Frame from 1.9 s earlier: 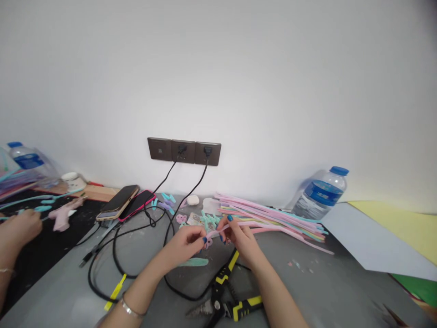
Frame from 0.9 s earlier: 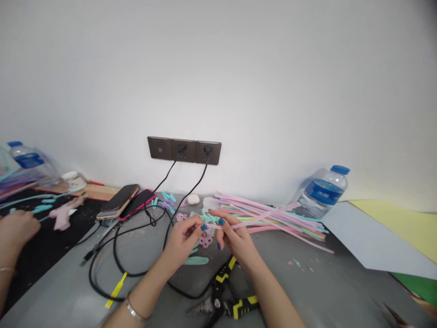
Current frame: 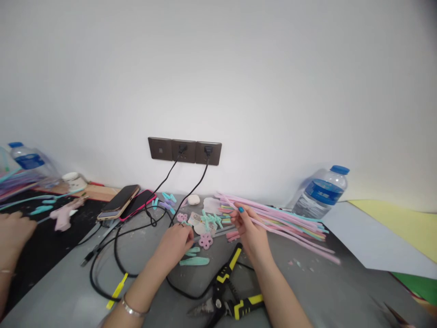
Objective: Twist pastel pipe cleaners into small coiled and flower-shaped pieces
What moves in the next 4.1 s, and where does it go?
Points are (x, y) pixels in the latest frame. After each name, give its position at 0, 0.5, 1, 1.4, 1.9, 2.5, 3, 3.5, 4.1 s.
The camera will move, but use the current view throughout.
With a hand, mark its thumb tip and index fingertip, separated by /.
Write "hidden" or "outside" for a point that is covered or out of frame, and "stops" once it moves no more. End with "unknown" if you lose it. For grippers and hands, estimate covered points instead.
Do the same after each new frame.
pink pipe cleaner: (281, 233) (270, 235) (250, 214) (287, 226) (235, 218) (213, 227) (212, 228) (216, 225) (222, 229)
pair of translucent glue sticks: (218, 233) (214, 216) (222, 234) (227, 226) (211, 238) (230, 272) stops
left hand: (190, 242)/(192, 243) (189, 231)/(188, 233) (206, 246)/(205, 254) (205, 238)/(210, 244) (202, 246)/(204, 246) (216, 275)/(217, 287) (218, 277)/(215, 286) (219, 273)/(217, 284) (214, 269)/(213, 282)
right hand: (240, 209)/(236, 206) (249, 207)/(246, 201) (251, 204)/(252, 215) (260, 203)/(253, 205) (215, 231)/(210, 233) (207, 246)/(205, 248) (208, 249)/(211, 253) (209, 242)/(213, 248) (217, 232)/(218, 237)

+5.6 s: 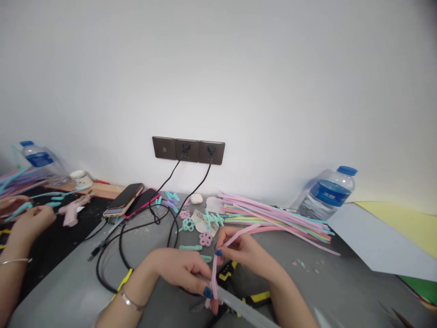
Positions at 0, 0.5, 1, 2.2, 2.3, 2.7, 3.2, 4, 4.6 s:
pink pipe cleaner: (225, 244) (225, 233) (219, 257) (210, 242) (211, 257) (212, 257) (203, 220) (210, 247) (213, 227)
pair of translucent glue sticks: (242, 309) (212, 206) hidden (210, 238) (232, 263) (247, 264) (213, 210) (238, 250) (230, 220)
left hand: (215, 298)/(212, 313) (202, 221)/(201, 230) unknown
right hand: (216, 251)/(220, 251) (214, 231)/(212, 233) (227, 236)/(212, 254) (218, 236)/(210, 239) (219, 238)/(211, 242) (216, 237)/(218, 254) (218, 228)/(209, 231) (216, 242)/(217, 250) (218, 230)/(215, 239)

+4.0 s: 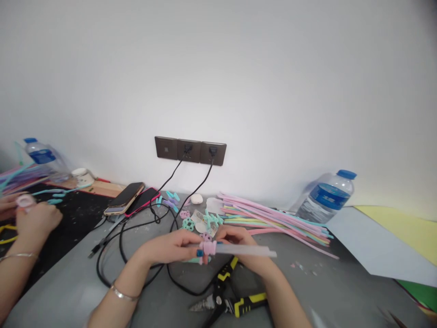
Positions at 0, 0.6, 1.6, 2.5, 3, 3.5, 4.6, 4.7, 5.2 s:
pink pipe cleaner: (210, 247) (213, 227) (213, 231) (213, 230) (217, 274) (205, 227) (204, 238) (203, 225) (208, 254)
pair of translucent glue sticks: (238, 250) (230, 221) (230, 225) (227, 222) (245, 284) hidden (205, 237) (209, 222) (226, 261)
left hand: (206, 255)/(206, 267) (212, 231)/(213, 240) (212, 234)/(216, 240) (216, 240)/(216, 245) (211, 289)/(196, 279) unknown
right hand: (216, 242)/(217, 250) (218, 230)/(215, 239) (217, 231)/(218, 239) (217, 229)/(215, 234) (227, 257)/(226, 260) (225, 227)/(220, 232) (217, 235)/(213, 237) (220, 228)/(216, 232) (227, 227)/(225, 230)

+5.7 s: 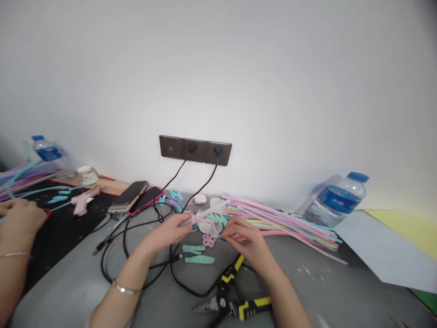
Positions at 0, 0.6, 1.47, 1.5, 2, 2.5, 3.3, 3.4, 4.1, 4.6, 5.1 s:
pink pipe cleaner: (201, 221) (218, 232) (218, 236) (218, 237) (221, 242) (221, 250) (217, 246) (220, 245) (224, 249) (223, 249) (218, 238)
pair of translucent glue sticks: (226, 247) (222, 232) (232, 231) (234, 232) (238, 235) (248, 245) (242, 239) (243, 243) (254, 257) (255, 258) (248, 234)
right hand: (224, 232)/(222, 238) (246, 221)/(246, 229) (224, 234)/(215, 230) (224, 236)/(214, 232) (224, 242)/(217, 238) (223, 254)/(217, 246) (222, 249)/(216, 243) (223, 252)/(215, 241) (228, 243)/(216, 247) (226, 243)/(216, 250) (226, 237)/(216, 241)

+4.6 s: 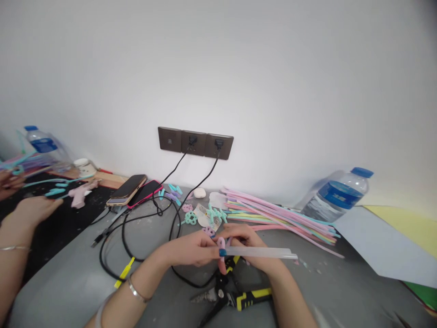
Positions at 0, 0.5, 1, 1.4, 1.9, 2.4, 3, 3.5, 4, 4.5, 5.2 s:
pink pipe cleaner: (222, 243) (217, 233) (211, 218) (222, 241) (220, 253) (230, 245) (231, 250) (234, 277) (236, 251) (238, 303) (241, 256)
pair of translucent glue sticks: (255, 252) (248, 229) (224, 197) (231, 240) (258, 268) (244, 230) (267, 250) (261, 286) (267, 249) (270, 321) (267, 260)
left hand: (226, 251)/(226, 275) (220, 235)/(220, 256) (208, 212)/(206, 228) (215, 242)/(204, 256) (220, 262)/(206, 278) (223, 238)/(210, 250) (229, 252)/(216, 266) (227, 277)/(207, 283) (234, 256)/(218, 269) (229, 298)/(206, 300) (231, 254)/(215, 263)
right hand: (225, 237)/(215, 244) (225, 231)/(216, 235) (227, 227)/(219, 229) (230, 238)/(230, 244) (226, 247)/(223, 255) (243, 267)/(239, 280) (240, 252)/(232, 259) (259, 267)/(251, 273) (242, 260)/(234, 265) (253, 292)/(253, 301) (253, 266)/(243, 250)

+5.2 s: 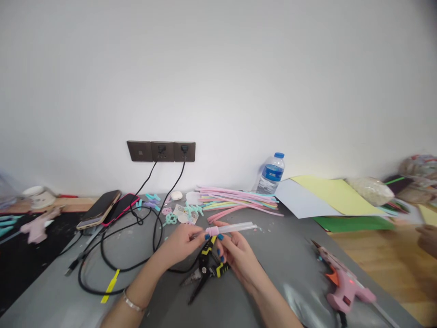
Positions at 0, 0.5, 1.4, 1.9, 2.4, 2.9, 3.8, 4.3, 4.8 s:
pink pipe cleaner: (212, 231) (210, 232) (215, 238) (199, 218) (198, 214) stops
pair of translucent glue sticks: (231, 229) (227, 227) (233, 235) (210, 211) (210, 203) stops
left hand: (206, 233)/(195, 245) (202, 236)/(192, 247) (207, 243)/(197, 253) (196, 223)/(191, 235) (195, 220)/(195, 229) (194, 222)/(190, 232) (193, 221)/(190, 226) (191, 219)/(187, 225) (194, 219)/(189, 231)
right hand: (219, 233)/(214, 227) (219, 238)/(212, 233) (221, 230)/(219, 237) (202, 210)/(202, 213) (199, 204)/(201, 209) (197, 208)/(195, 214) (198, 207)/(195, 212) (201, 206)/(196, 208) (198, 213)/(192, 211)

